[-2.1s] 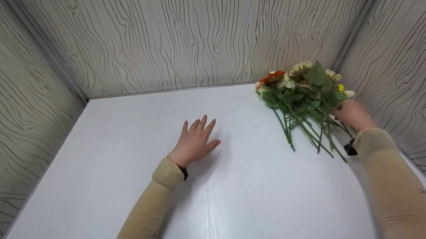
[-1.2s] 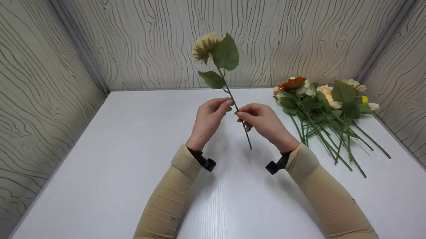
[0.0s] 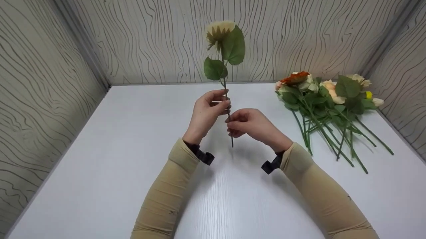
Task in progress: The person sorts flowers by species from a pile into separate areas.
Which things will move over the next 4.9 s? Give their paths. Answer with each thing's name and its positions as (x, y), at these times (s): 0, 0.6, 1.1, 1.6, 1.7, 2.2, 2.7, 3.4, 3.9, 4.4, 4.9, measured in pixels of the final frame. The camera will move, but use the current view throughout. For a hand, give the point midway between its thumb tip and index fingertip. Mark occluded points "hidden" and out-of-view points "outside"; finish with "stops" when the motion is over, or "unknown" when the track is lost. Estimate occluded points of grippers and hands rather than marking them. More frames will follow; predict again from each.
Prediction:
cream sunflower: (224, 81) (141, 105) (146, 109) stops
red-orange sunflower: (304, 102) (304, 102) (304, 102) (304, 102) (304, 102) (304, 102) (307, 103) (271, 81) (225, 91) (218, 84) (208, 80)
left hand: (232, 101) (147, 123) (145, 132) (146, 117) (155, 108) (230, 115) (236, 121) (241, 117) (236, 110) (229, 104) (215, 103)
right hand: (232, 129) (300, 105) (338, 97) (325, 129) (324, 132) (326, 135) (327, 136) (279, 117) (242, 132) (239, 144) (242, 134)

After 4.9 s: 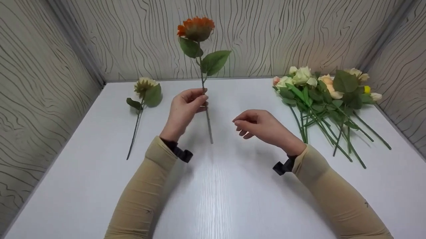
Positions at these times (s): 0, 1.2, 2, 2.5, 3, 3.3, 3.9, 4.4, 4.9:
red-orange sunflower: (202, 76) (148, 108) stops
white rose: (319, 99) (319, 99) (319, 99) (321, 99) (322, 81) (259, 80) (235, 92) (233, 91) (207, 103)
left hand: (211, 100) (142, 127) (223, 115) (260, 128) (256, 125) (251, 118) (246, 114) (243, 113) (211, 117)
right hand: (239, 130) (246, 126) (346, 118) (364, 132) (335, 113) (282, 119) (250, 136) (248, 137) (269, 117)

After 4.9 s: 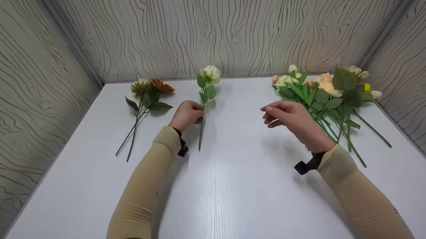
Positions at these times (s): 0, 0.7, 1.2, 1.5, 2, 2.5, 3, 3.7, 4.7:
cream sunflower: (347, 98) (347, 98) (347, 98) (347, 98) (349, 99) (346, 91) (256, 93) (225, 85) (152, 89)
left hand: (210, 117) (202, 122) (215, 111) (250, 126) (278, 142) (270, 135) (258, 114) (235, 99) (161, 106)
right hand: (268, 117) (268, 119) (314, 108) (347, 120) (349, 127) (337, 112) (267, 122) (246, 145) (253, 134)

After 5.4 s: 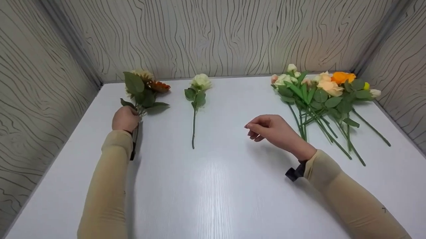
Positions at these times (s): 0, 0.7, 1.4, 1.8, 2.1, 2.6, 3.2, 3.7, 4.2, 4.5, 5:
white tulip: (307, 103) (307, 103) (307, 103) (307, 103) (308, 103) (283, 97) (238, 98) (238, 99) (250, 102) (252, 107) (248, 108)
left hand: (143, 123) (147, 107) (258, 125) (274, 132) (271, 135) (259, 120) (248, 113) (249, 116) (256, 118) (257, 120) (255, 116)
right hand: (252, 135) (279, 119) (321, 123) (327, 130) (330, 131) (295, 119) (253, 137) (264, 128) (335, 87) (334, 87) (333, 90)

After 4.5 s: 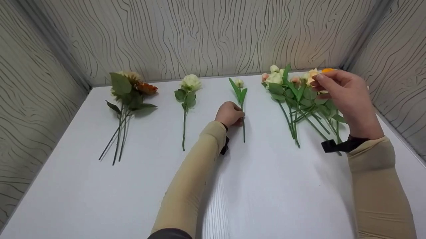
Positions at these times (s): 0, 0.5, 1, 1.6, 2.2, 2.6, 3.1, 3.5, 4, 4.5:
white tulip: (298, 102) (298, 102) (298, 102) (295, 102) (281, 96) (231, 104) (217, 98) (220, 101) (225, 102) (227, 108)
left hand: (248, 119) (245, 115) (236, 123) (230, 129) (234, 127) (244, 117) (232, 111) (233, 113) (234, 113) (232, 119)
right hand: (320, 84) (320, 87) (314, 112) (300, 126) (286, 114) (250, 133) (244, 142) (248, 135) (266, 114) (265, 116)

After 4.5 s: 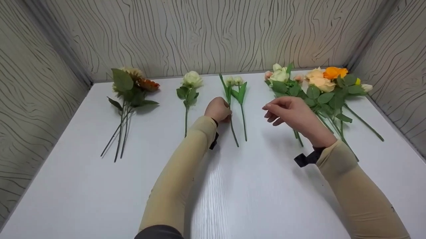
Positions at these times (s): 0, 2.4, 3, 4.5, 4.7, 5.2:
orange rose: (340, 97) (351, 94) (360, 80) (230, 95) (231, 95) (188, 92)
left hand: (235, 117) (270, 141) unknown
right hand: (269, 115) (353, 121) (351, 110) (244, 136) (244, 136) (247, 130)

